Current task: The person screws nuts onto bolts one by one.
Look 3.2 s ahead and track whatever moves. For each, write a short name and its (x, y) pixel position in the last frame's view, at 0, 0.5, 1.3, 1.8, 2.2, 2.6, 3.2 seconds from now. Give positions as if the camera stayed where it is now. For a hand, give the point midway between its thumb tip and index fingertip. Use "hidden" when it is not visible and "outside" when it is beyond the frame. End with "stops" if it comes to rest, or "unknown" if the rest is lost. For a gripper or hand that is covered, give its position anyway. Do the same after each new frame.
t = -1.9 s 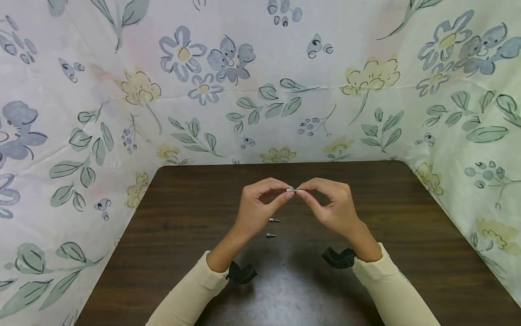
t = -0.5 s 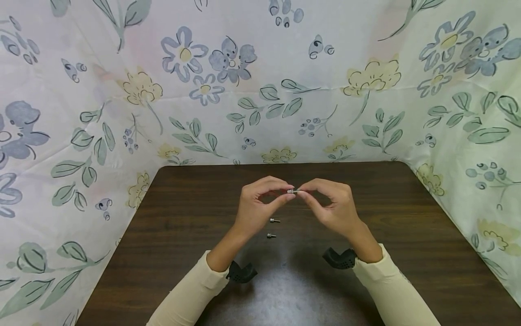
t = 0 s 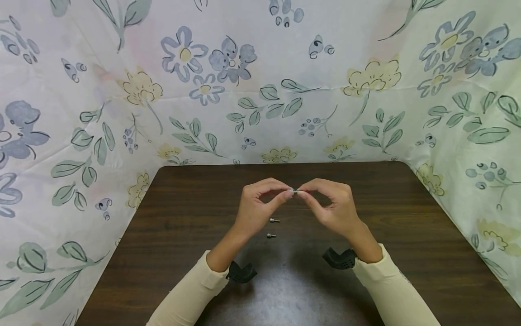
small silver bolt with nut: (293, 191) (291, 191) (288, 199) (285, 221) (283, 228) stops
left hand: (291, 193) (291, 192) (287, 200) (285, 222) (282, 230) (281, 231) (282, 226)
right hand: (298, 195) (296, 194) (292, 203) (289, 224) (286, 232) stops

